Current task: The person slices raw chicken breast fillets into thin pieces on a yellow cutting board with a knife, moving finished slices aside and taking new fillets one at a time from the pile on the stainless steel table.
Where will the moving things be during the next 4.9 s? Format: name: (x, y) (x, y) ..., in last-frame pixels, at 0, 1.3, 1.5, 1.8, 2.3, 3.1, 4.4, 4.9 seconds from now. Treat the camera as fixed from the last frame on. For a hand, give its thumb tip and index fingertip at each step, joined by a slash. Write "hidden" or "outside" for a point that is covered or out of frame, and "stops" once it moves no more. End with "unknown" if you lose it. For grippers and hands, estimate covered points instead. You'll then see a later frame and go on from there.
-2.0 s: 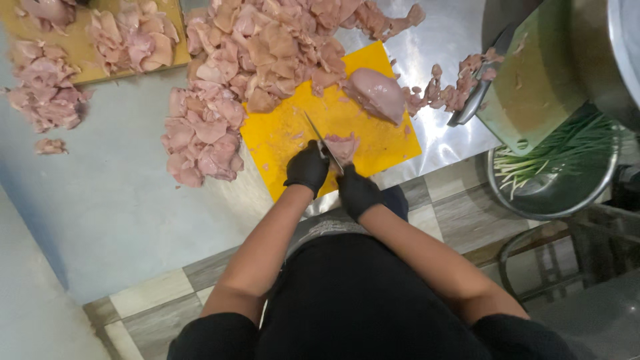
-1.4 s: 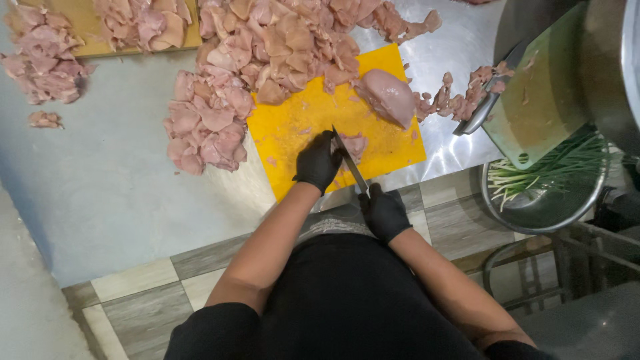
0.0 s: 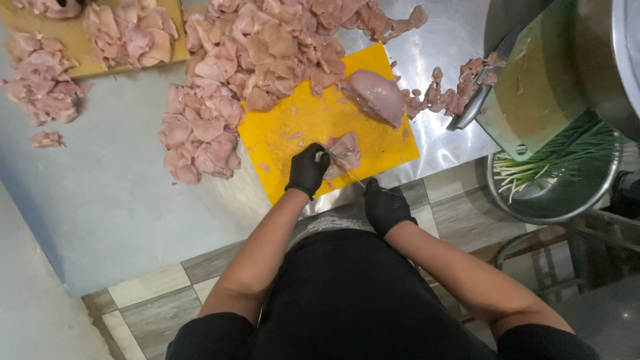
red-handled kitchen knife: (354, 178) (417, 147) (407, 149) (382, 130) (400, 120) (358, 151) (402, 142) (457, 159)
small raw chicken piece: (343, 153) (344, 138) (334, 130) (345, 149) (360, 149) (331, 144) hidden hidden
left hand: (328, 153)/(325, 150) (357, 137)/(358, 121) (339, 126)/(343, 120) (350, 148)/(354, 140) (349, 157)/(359, 148) (323, 167)/(320, 148) (349, 125)/(331, 92) (353, 135)/(357, 122)
right hand: (367, 191)/(368, 186) (411, 163)/(409, 159) (401, 170)/(399, 165) (363, 162)/(373, 143) (385, 135)/(383, 132) (370, 162)/(379, 163) (401, 164)/(402, 164) (450, 173)/(449, 179)

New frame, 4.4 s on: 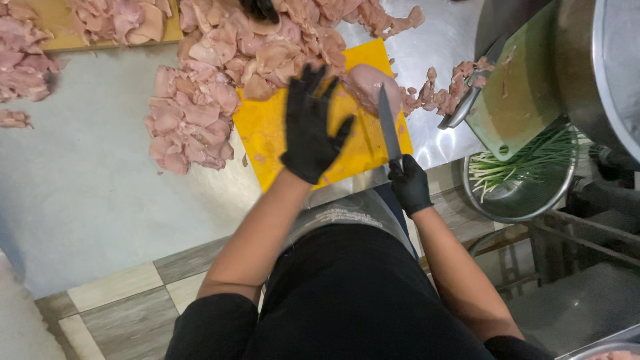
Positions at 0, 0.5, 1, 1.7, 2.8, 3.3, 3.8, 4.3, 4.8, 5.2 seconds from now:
red-handled kitchen knife: (392, 140) (443, 159) (398, 142) (409, 137) (419, 147) (393, 136) (394, 134) (410, 127) (357, 162) (357, 163)
whole chicken breast fillet: (374, 90) (374, 90) (374, 90) (374, 90) (386, 95) (324, 129) (322, 123) (341, 115) (335, 125) (334, 121)
left hand: (347, 119)/(332, 85) (346, 131)/(350, 118) (337, 142)/(333, 136) (300, 116)/(286, 105) (388, 90)/(387, 81) (315, 127)/(309, 122) (329, 129)/(327, 112) (350, 139)/(351, 137) (299, 123)/(292, 125) (328, 121)/(316, 112)
right hand: (391, 161)/(391, 162) (436, 172)/(434, 178) (395, 158)/(397, 164) (406, 152)/(411, 160) (411, 158)/(408, 161) (388, 161)/(390, 155) (390, 159)/(390, 153) (401, 157)/(404, 147) (365, 191)/(368, 183) (363, 189)/(367, 184)

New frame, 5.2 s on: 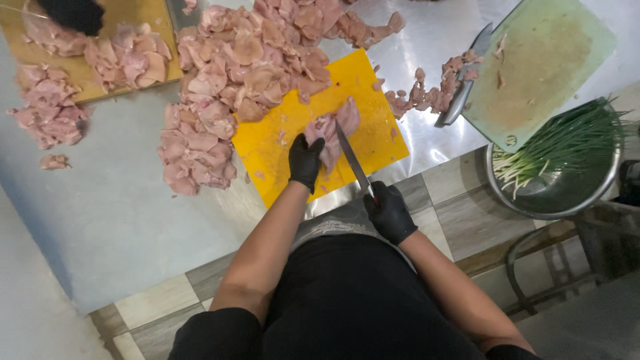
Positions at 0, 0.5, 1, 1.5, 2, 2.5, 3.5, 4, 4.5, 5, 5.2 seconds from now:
red-handled kitchen knife: (358, 171) (343, 179) (326, 149) (329, 176) (310, 144) (311, 162) (298, 176) (314, 181) (353, 166) (319, 153) (324, 161)
whole chicken breast fillet: (332, 133) (329, 138) (326, 139) (316, 144) (313, 138) (312, 141) (290, 145) (280, 140) (298, 130) (293, 134) (297, 124)
ragged chicken tenderloin strip: hidden hidden hidden hidden hidden hidden (273, 170) (242, 162) (287, 166) (288, 174) (289, 176)
left hand: (325, 134)/(314, 126) (322, 143)/(318, 133) (326, 158)/(322, 138) (308, 155)/(296, 144) (311, 154)/(299, 139) (307, 158)/(301, 145) (284, 172)/(278, 161) (241, 159)/(240, 145) (287, 170)/(282, 159) (284, 180)/(277, 176) (285, 182)/(283, 180)
right hand: (366, 196)/(370, 191) (354, 207)/(360, 194) (323, 175)/(328, 164) (334, 198)/(340, 187) (309, 173)/(318, 159) (310, 188)/(318, 173) (312, 194)/(312, 186) (330, 198)/(329, 188) (372, 188)/(377, 181) (332, 175)/(338, 166) (336, 172)/(339, 160)

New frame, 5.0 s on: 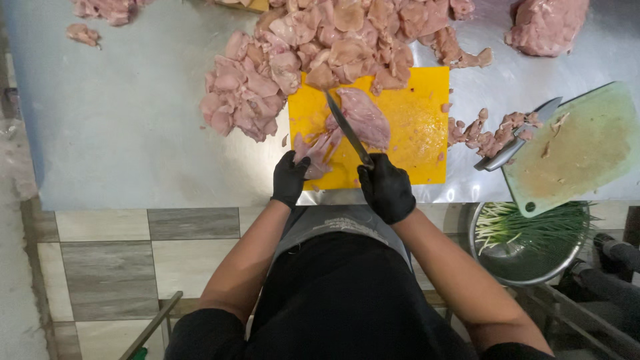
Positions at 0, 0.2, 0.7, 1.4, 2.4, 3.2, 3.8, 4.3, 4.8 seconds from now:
red-handled kitchen knife: (358, 147) (356, 156) (353, 137) (403, 170) (339, 172) (327, 167) (395, 197) (400, 167) (343, 177)
whole chicken breast fillet: (360, 120) (373, 112) stops
ragged chicken tenderloin strip: (315, 153) (315, 156) (310, 148) (364, 136) (316, 150) (323, 147) (299, 157) (341, 136) (330, 142)
left hand: (309, 157)/(301, 150) (309, 159)/(306, 157) (315, 154)/(314, 133) (349, 132)/(340, 119) (304, 157)/(291, 151) (312, 154)/(305, 149) (281, 161)/(283, 154) (325, 141)/(320, 134) (319, 155)/(313, 147)
right hand: (361, 172)/(369, 166) (363, 172)/(370, 161) (356, 156)/(367, 148) (406, 192)/(416, 195) (356, 195)/(358, 181) (335, 184)/(343, 169) (408, 220)/(415, 207) (403, 196)/(412, 187) (353, 194)/(359, 189)

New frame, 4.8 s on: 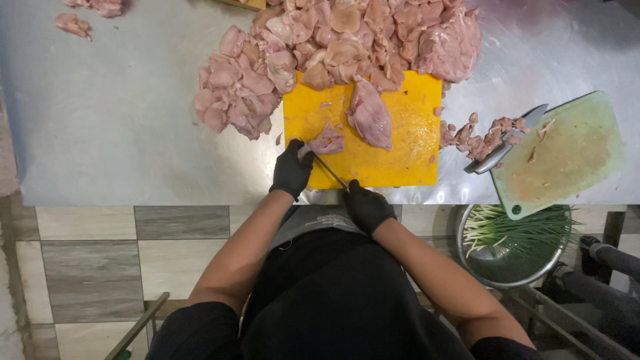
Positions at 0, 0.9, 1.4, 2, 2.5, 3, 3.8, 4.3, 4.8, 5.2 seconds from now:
red-handled kitchen knife: (336, 178) (424, 186) (419, 187) (436, 182) (403, 182) (391, 174) (387, 169) (387, 168) (413, 186) (424, 187)
whole chicken breast fillet: (370, 114) (370, 114) (388, 107) (394, 131) (387, 133) (390, 132) (393, 129) (393, 129) (393, 129) (394, 138)
small chicken offcut: hidden hidden hidden hidden (361, 154) (369, 151) (332, 130) (339, 157) hidden hidden
left hand: (312, 155)/(306, 148) (311, 102)/(310, 80) (384, 109)/(382, 102) (367, 133)/(369, 112) (348, 176)/(354, 167) (368, 165)/(371, 155) (327, 119)/(330, 127) (329, 145)/(329, 129) (305, 103)/(295, 81) (379, 148)/(388, 119)
right hand: (345, 196)/(352, 190) (413, 198)/(411, 201) (410, 196)/(405, 197) (424, 192)/(418, 193) (401, 204)/(410, 204) (391, 195)/(402, 193) (388, 189)/(401, 188) (382, 186)/(394, 186) (406, 202)/(410, 201) (412, 199)/(409, 204)

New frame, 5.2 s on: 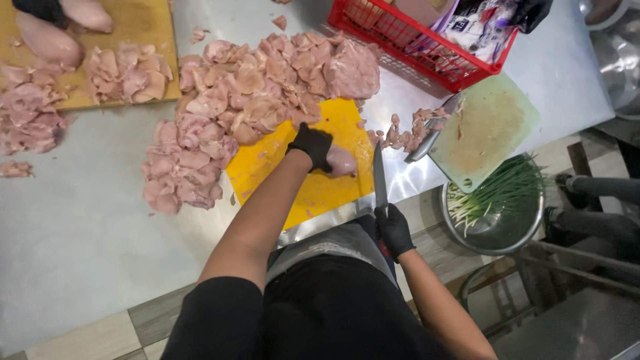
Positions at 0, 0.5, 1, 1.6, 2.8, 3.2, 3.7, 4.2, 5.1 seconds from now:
red-handled kitchen knife: (380, 192) (387, 181) (369, 187) (341, 192) (335, 194) (334, 199) (349, 187) (347, 194) (331, 190)
left hand: (328, 173)/(326, 146) (348, 178)/(339, 159) (314, 194)/(291, 187) (295, 187)/(291, 186) (309, 197)/(309, 192) (310, 198)/(310, 194) (312, 207)/(310, 203) (326, 176)/(322, 164) (315, 177)/(313, 166)
right hand: (374, 206)/(374, 212) (380, 194)/(379, 197) (363, 202)/(361, 204) (346, 208)/(352, 204) (343, 206)/(349, 199) (343, 212)/(352, 207) (354, 205)/(357, 210) (350, 207)/(356, 211) (331, 201)/(338, 201)

